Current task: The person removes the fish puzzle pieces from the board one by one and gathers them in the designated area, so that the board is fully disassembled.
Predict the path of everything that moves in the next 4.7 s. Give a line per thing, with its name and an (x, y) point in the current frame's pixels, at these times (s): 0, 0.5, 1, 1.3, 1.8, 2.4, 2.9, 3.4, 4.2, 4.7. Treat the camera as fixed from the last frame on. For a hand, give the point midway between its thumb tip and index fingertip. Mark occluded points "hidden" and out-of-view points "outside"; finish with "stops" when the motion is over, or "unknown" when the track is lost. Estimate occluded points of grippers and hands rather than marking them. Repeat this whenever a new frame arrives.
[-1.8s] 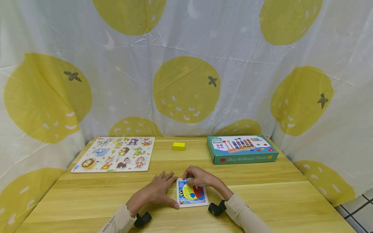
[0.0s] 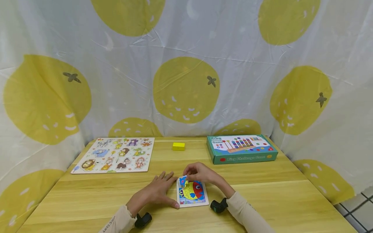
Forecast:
blue corner jigsaw piece: (184, 181) (198, 177) (212, 180) stops
right hand: (181, 179) (196, 174) (210, 176) (211, 177) (211, 178) (209, 178) (194, 177) (185, 183) stops

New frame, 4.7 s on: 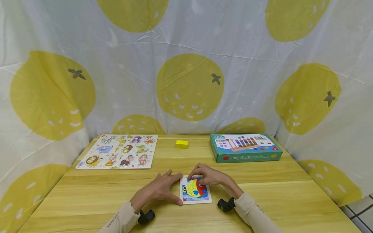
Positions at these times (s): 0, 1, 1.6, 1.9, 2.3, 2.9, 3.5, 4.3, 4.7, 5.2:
yellow and pink edge jigsaw piece: (194, 182) (193, 180) (193, 180) (192, 178) (198, 176) (223, 175) (225, 178) stops
right hand: (190, 182) (190, 180) (190, 179) (189, 177) (196, 175) (223, 175) stops

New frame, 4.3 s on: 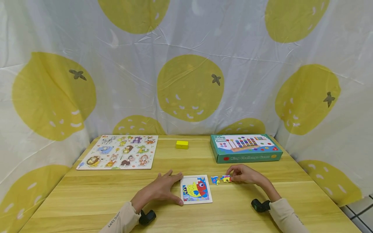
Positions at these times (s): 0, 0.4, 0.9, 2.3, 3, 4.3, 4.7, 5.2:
right hand: (226, 179) (226, 179) (225, 177) (198, 185) (199, 185) (197, 182) stops

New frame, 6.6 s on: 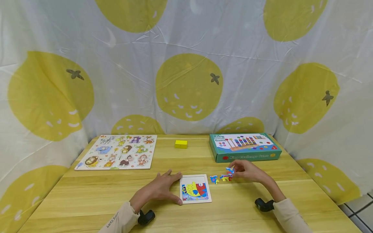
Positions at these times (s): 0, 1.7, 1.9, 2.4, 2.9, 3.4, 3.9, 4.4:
blue and red corner jigsaw piece: (230, 172) (236, 177) stops
right hand: (227, 173) (234, 178) (234, 178) (216, 172) (189, 185) stops

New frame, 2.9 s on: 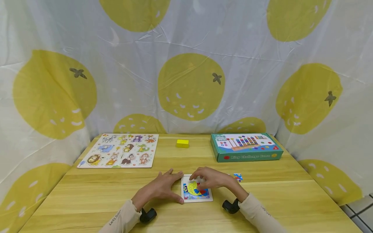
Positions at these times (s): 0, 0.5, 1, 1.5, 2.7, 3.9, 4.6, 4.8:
yellow and black fish-tail jigsaw piece: (188, 188) (188, 188) (188, 188) (188, 187) (187, 186) (213, 183) (219, 186) (219, 187)
right hand: (190, 184) (190, 187) (190, 187) (190, 187) (187, 185) (213, 181) (219, 185) (219, 186)

